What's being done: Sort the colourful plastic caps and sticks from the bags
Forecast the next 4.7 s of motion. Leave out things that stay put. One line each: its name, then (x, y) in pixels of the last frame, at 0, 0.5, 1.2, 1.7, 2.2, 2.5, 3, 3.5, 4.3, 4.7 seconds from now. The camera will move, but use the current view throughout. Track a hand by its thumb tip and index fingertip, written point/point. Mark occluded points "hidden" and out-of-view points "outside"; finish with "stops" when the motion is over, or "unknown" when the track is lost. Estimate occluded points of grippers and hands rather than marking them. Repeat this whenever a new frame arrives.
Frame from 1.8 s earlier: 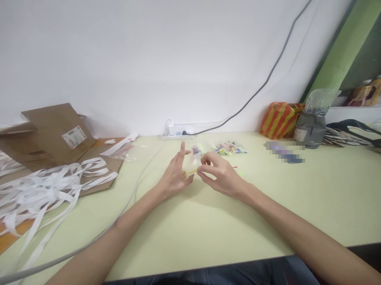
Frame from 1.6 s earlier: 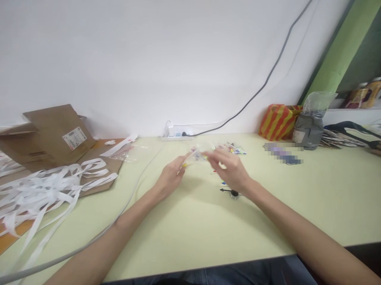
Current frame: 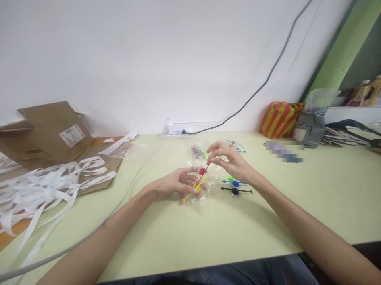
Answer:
clear plastic bag: (197, 188) (194, 196) (193, 167) (198, 183) (198, 192) (197, 197) (198, 196) (194, 203) (190, 200) (204, 181)
yellow plastic arrow spinner: (196, 188) (193, 197) (195, 174) (200, 188) (196, 197) (194, 201) (202, 201) (195, 206) (191, 201) (207, 183)
red plastic arrow spinner: (202, 171) (191, 180) (190, 168) hidden hidden hidden (190, 196) (184, 198) (183, 195) (196, 182)
green plastic arrow spinner: (232, 179) (231, 178) (231, 178) (216, 149) (216, 157) (213, 165) (210, 168) (196, 184) (187, 188) (200, 175)
left hand: (198, 192)/(207, 173) (199, 193)/(207, 177) (195, 172)/(195, 158) (201, 184)/(202, 168) (200, 193)/(204, 163) (199, 193)/(205, 165) (198, 172)/(205, 165) (199, 166)/(209, 166) (193, 161)/(200, 159) (200, 176)/(200, 153)
right hand: (210, 158)/(207, 164) (202, 175)/(202, 176) (232, 178)/(231, 176) (219, 146)/(219, 150) (221, 150)/(218, 153) (214, 159)/(214, 162) (215, 160)/(214, 165) (204, 176)/(208, 177) (203, 169)/(199, 178) (211, 156)/(209, 159)

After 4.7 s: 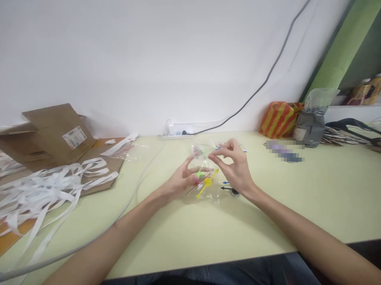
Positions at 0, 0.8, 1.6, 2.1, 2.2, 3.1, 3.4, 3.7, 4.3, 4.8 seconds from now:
clear plastic bag: (205, 180) (184, 158) (201, 181) (200, 187) (201, 188) (196, 197) (196, 197) (196, 173) (195, 178) (196, 199)
yellow plastic arrow spinner: (208, 182) (188, 161) (200, 186) (200, 192) (201, 192) (195, 201) (194, 202) (199, 183) (192, 187) (198, 201)
green plastic arrow spinner: (201, 175) (180, 164) (193, 178) (191, 180) (191, 181) hidden hidden hidden (188, 180) (189, 184)
blue plastic arrow spinner: (226, 183) (235, 185) (222, 142) (203, 160) (201, 165) (197, 174) (198, 184) (194, 172) (194, 175) (196, 175)
black plastic arrow spinner: (234, 191) (234, 191) (234, 191) (234, 191) (234, 191) (234, 191) (234, 191) (234, 191) (222, 143) (196, 187)
left hand: (201, 176)/(201, 153) (193, 170)/(186, 152) (201, 195)/(207, 181) (201, 200)/(209, 183) (202, 198)/(210, 182) (201, 196)/(209, 180) (201, 195)/(209, 184) (199, 180)/(201, 163) (200, 189)/(204, 168) (204, 201)/(210, 186)
right hand: (211, 156)/(210, 159) (229, 186)/(230, 186) (230, 140)/(230, 142) (210, 157)/(208, 159) (208, 161)/(206, 162) (205, 168)/(203, 168) (206, 173)/(205, 174) (220, 150)/(216, 150) (226, 141)/(225, 145) (200, 180)/(196, 181)

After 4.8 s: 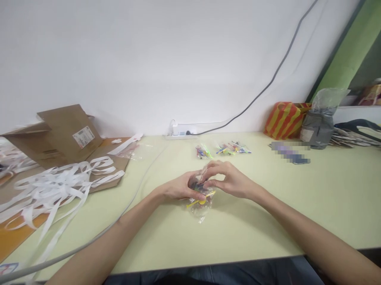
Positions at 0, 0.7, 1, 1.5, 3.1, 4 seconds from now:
clear plastic bag: (200, 199) (200, 183) (201, 184) (193, 185) (199, 190) hidden
yellow plastic arrow spinner: (202, 201) (207, 186) (208, 188) (199, 190) (204, 193) hidden
red plastic arrow spinner: hidden (198, 184) (196, 192) (186, 192) (191, 196) hidden
blue plastic arrow spinner: (199, 176) (202, 176) (202, 179) (196, 180) (201, 183) hidden
black plastic arrow spinner: (200, 187) (195, 180) (195, 182) (189, 181) (193, 185) hidden
left hand: (208, 201)/(213, 186) (195, 162)/(199, 164) (194, 161)/(196, 167) (189, 160)/(192, 161) (200, 169)/(200, 175) unknown
right hand: (204, 180)/(200, 181) (211, 162)/(209, 158) (214, 160)/(212, 164) (210, 165)/(207, 164) (203, 169)/(204, 175) (212, 171)/(207, 168)

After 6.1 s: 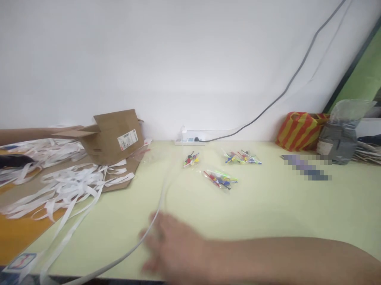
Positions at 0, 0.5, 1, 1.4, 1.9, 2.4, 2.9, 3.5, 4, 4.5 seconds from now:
clear plastic bag: (220, 179) (220, 179) (220, 179) (220, 176) (226, 177) (221, 177) (223, 174) (251, 155) (208, 158) (214, 157)

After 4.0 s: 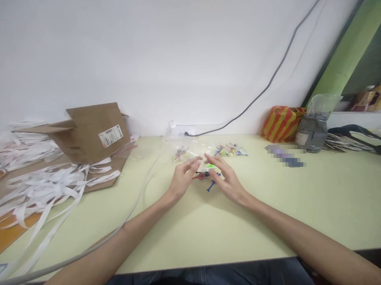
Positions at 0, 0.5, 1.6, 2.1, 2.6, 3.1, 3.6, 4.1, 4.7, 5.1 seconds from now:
clear plastic bag: (195, 152) (201, 151) (203, 151) hidden hidden hidden hidden hidden hidden hidden
green plastic arrow stick: (211, 165) (211, 165) (211, 165) (211, 165) (211, 166) (210, 157) (204, 172) (213, 163) (208, 157) (217, 132)
green plastic cap: hidden hidden hidden hidden hidden (209, 157) (203, 171) (196, 171) hidden hidden
left hand: (200, 163)/(204, 161) (198, 163)/(200, 157) (190, 166)/(191, 148) (190, 169)/(199, 167) (201, 174)/(208, 172) (204, 172)/(204, 158) (203, 175)/(206, 172) (194, 171)/(195, 175) (183, 163)/(185, 155) (195, 159)/(198, 156)
right hand: (210, 169)/(204, 155) (215, 158)/(217, 165) (213, 148)/(216, 139) (210, 156)/(210, 154) (214, 164)/(211, 166) (211, 160)/(211, 158) (205, 167)/(208, 169) (211, 161)/(215, 163) (208, 162)/(207, 159) (215, 136)/(213, 137)

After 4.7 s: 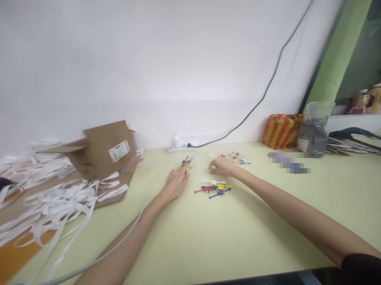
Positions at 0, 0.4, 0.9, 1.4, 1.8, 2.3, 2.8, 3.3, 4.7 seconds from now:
clear plastic bag: (188, 162) (188, 162) (196, 163) (204, 164) stops
green plastic arrow stick: (213, 167) (218, 145) (212, 154) (206, 163) (216, 173) (210, 191) (216, 180) (231, 171) (234, 192)
green plastic cap: hidden hidden hidden (181, 177) (186, 181) (188, 185) (196, 190) (220, 198) (213, 183)
bunch of colourful arrow spinners: (214, 189) (214, 189) (214, 189) (214, 189) (214, 189) (212, 193) (213, 179) hidden (246, 174)
left hand: (188, 174)/(190, 166) (200, 169)/(202, 166) (187, 176)/(186, 182) (186, 178)/(182, 178) (189, 183)/(188, 183) (190, 187)/(191, 184) (197, 194)/(198, 192) (222, 202)/(223, 201) (215, 200)/(221, 184)
right hand: (213, 172)/(211, 169) (217, 147)/(216, 147) (184, 166)/(183, 167) (205, 164)/(202, 162) (218, 173)/(213, 176) (206, 199)/(198, 189) (217, 180)/(214, 181) (231, 172)/(230, 173) (218, 173)/(218, 183)

